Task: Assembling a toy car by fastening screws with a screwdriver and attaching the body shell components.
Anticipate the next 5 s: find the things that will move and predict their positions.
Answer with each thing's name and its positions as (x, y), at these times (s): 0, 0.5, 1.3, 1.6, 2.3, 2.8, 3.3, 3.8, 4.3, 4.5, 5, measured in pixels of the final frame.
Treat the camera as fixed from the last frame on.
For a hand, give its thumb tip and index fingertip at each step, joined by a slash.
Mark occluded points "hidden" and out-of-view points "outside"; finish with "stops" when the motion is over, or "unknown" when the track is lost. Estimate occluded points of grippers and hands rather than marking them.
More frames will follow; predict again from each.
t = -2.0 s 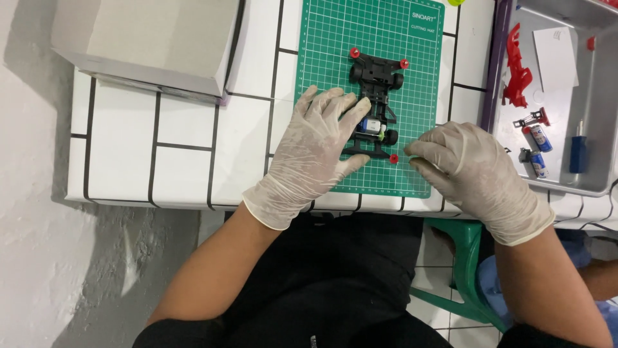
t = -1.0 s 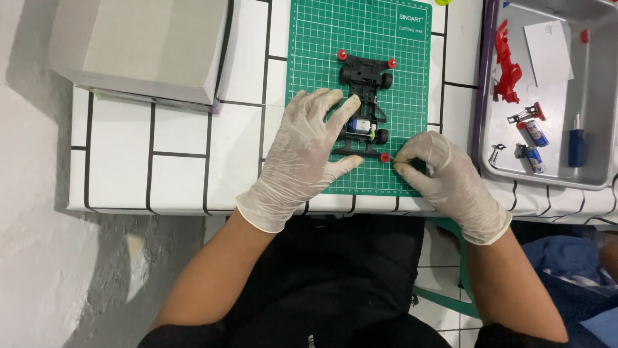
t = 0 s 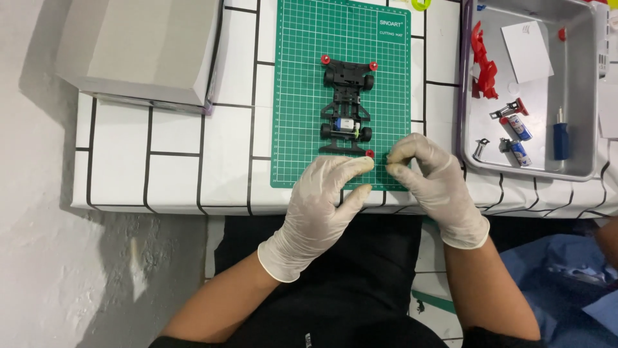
small metal screw: (385, 161) (387, 198) (390, 197) (388, 196) (376, 147) (367, 146) (367, 148) hidden hidden hidden (369, 151)
left hand: (370, 184)/(372, 164) (383, 187)/(391, 187) (388, 191)/(389, 192) (388, 191)/(387, 192) (350, 177)/(352, 151) (350, 165)/(352, 141) (349, 166)/(352, 141) (349, 163)/(352, 141) stops
right hand: (382, 168)/(387, 165) (384, 193)/(386, 193) (387, 198)/(392, 192) (383, 195)/(390, 192) (380, 155)/(380, 150) (373, 150)/(370, 145) (373, 151)/(370, 147) (375, 153)/(372, 149) (369, 154)/(378, 154) (369, 154)/(379, 153) (378, 152)/(377, 137)

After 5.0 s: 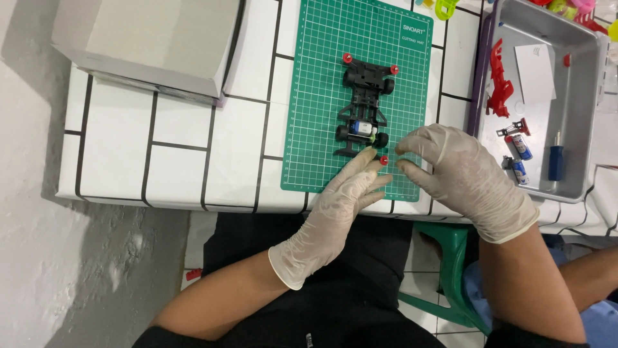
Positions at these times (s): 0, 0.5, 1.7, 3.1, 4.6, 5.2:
red guide roller: (508, 138) (508, 138) (508, 138) hidden (343, 155) (344, 160)
left hand: (369, 172)/(372, 148) (369, 173)/(373, 148) (371, 174)/(375, 148) (345, 128)/(350, 111) (336, 161)/(337, 149) (335, 159)/(339, 149)
right hand: (397, 163)/(398, 148) (385, 160)/(387, 155) (444, 167)/(439, 154) (523, 142)/(521, 143) (343, 158)/(344, 143) (343, 168)/(355, 156)

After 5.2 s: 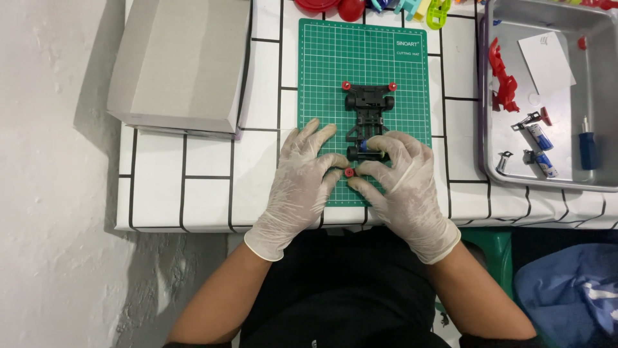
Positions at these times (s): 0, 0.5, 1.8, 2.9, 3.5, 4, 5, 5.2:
small metal screw: hidden hidden hidden (420, 200) (396, 207) (378, 212) (344, 172) (342, 170)
left hand: (342, 173)/(344, 163) (341, 170)/(346, 156) (344, 168)/(347, 148) (417, 201)/(417, 191) (396, 205)/(394, 205) (379, 210)/(379, 206) (308, 193)/(323, 164) (307, 191)/(323, 163)
right hand: (349, 181)/(358, 168) (421, 183)/(433, 168) (523, 150)/(527, 148) (424, 193)/(410, 192) (399, 209)/(406, 198) (373, 214)/(380, 209) (350, 169)/(349, 167) (348, 167)/(347, 168)

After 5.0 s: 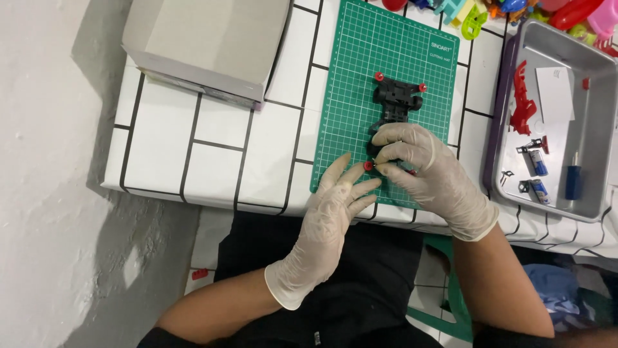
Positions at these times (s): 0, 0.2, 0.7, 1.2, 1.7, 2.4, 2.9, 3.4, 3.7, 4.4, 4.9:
right hand: (379, 163)/(379, 162) (377, 161)/(375, 162) (374, 162)/(373, 161) (370, 163)/(373, 162) (366, 166)/(371, 159) (365, 165)/(375, 160) (383, 160)/(382, 152) (369, 162)/(372, 157) stops

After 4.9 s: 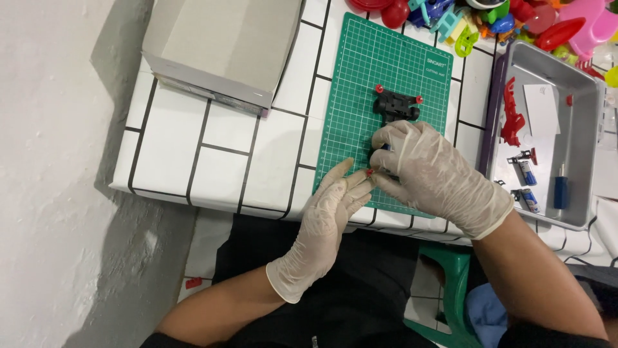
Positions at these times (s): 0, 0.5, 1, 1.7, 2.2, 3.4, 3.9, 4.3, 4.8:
black toy car chassis: (393, 116) (393, 116) (393, 116) (397, 125) (400, 89) (400, 142) (403, 94) (401, 108) (401, 135)
red guide roller: (369, 172) (369, 172) (369, 172) (368, 161) (373, 122) (369, 179) (373, 129) (370, 144) (369, 170)
small metal screw: hidden (415, 180) (415, 180) (416, 171) (418, 132) (417, 188) (419, 139) (417, 154) (417, 180)
small metal screw: (370, 172) (370, 172) (370, 172) (370, 160) (375, 121) (370, 178) (375, 128) (371, 143) (370, 169)
left hand: (338, 182)/(351, 159) (346, 187)/(356, 162) (369, 166)/(378, 142) (365, 135)/(398, 123) (365, 91)/(401, 86) (389, 133)/(395, 142) (366, 95)/(400, 94) (372, 101)/(401, 106) (388, 126)/(396, 132)
right hand: (372, 172)/(380, 167) (442, 150)/(438, 132) (428, 161)/(423, 160) (434, 157)/(421, 142) (450, 152)/(445, 125) (459, 149)/(450, 131) stops

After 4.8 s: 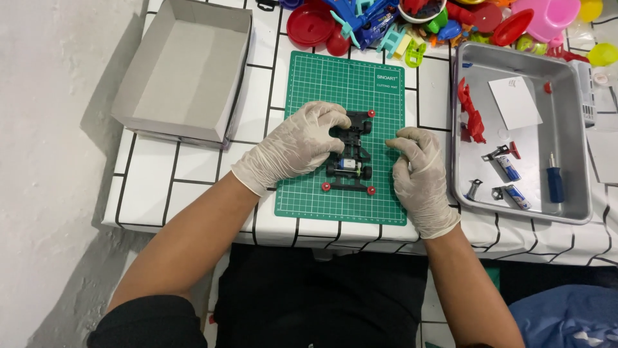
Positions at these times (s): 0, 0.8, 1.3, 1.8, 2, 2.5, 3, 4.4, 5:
black toy car chassis: (350, 149) (350, 125) (349, 148) (350, 122) (350, 137) stops
red guide roller: (326, 186) (328, 160) (327, 185) (328, 157) (326, 175) stops
blue-handled screwdriver: (554, 181) (554, 181) (554, 181) (554, 181) (554, 181) (554, 181) (554, 181) (409, 75) (389, 82)
small metal screw: (371, 189) (372, 164) (371, 189) (371, 160) (370, 177) stops
small metal screw: (326, 185) (328, 159) (327, 184) (328, 156) (326, 174) stops
left hand: (334, 142)/(341, 147) (321, 118)/(347, 118) (323, 129)/(352, 134) (313, 117)/(354, 107) (322, 121)/(355, 122) (329, 127)/(354, 122) (306, 111)/(287, 138) (344, 134)/(361, 109) (342, 133)/(352, 124)
right hand: (407, 154)/(389, 140) (406, 154)/(389, 141) (407, 154)/(389, 141) (407, 154)/(389, 141) (407, 154)/(389, 141) (404, 153)/(389, 141) (404, 162)/(418, 185) (408, 75)/(421, 47) (388, 82)/(397, 53)

